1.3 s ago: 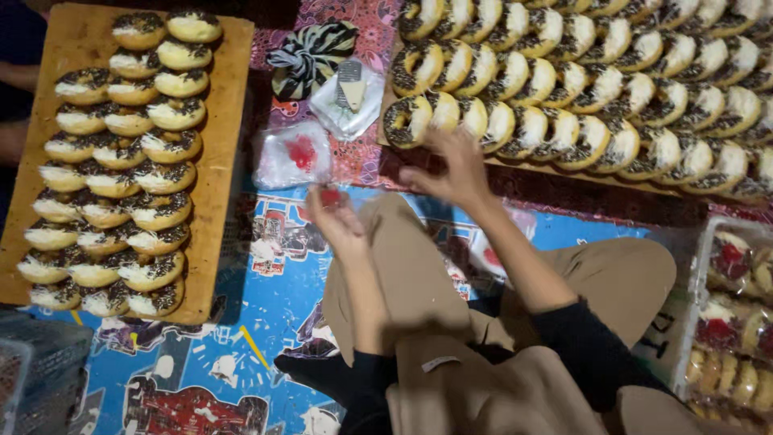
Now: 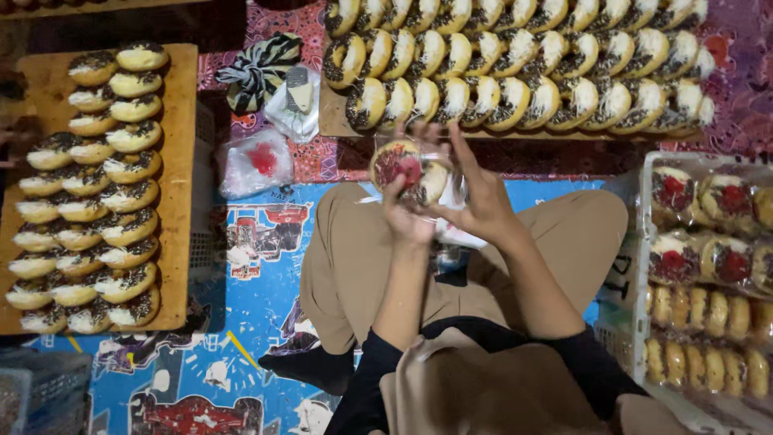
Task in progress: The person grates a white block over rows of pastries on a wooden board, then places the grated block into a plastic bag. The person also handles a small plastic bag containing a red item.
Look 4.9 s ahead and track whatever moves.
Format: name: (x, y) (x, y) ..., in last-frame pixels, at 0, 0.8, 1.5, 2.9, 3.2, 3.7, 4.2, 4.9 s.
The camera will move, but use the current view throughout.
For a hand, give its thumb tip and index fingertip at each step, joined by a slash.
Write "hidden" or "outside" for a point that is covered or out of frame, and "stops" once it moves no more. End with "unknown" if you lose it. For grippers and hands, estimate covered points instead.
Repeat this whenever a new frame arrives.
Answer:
chocolate and cheese donut: (405, 172) (491, 198) (400, 200) (407, 185) stops
chocolate and cheese donut: (366, 104) (366, 104) (366, 104) (366, 104) (360, 109) (400, 172) (400, 172) (483, 173)
clear plastic bag with red print: (411, 172) (489, 207) (402, 208) (419, 188) (407, 185) stops
clear plastic bag with red print: (257, 162) (257, 162) (257, 162) (257, 162) (305, 181) (379, 173) (397, 172) (476, 182)
left hand: (391, 177)/(391, 122) (475, 203)/(468, 189) (382, 183)/(378, 174) (412, 195)/(436, 201) (289, 184)/(299, 175) (355, 180)/(367, 161) (409, 185)/(401, 147) (472, 202)/(462, 187)
right hand: (424, 208)/(458, 122) (513, 191)/(526, 130) (475, 216)/(465, 164) (428, 221)/(442, 183) (384, 140)/(375, 83) (409, 210)/(433, 149) (438, 193)/(462, 138) (478, 212)/(482, 196)

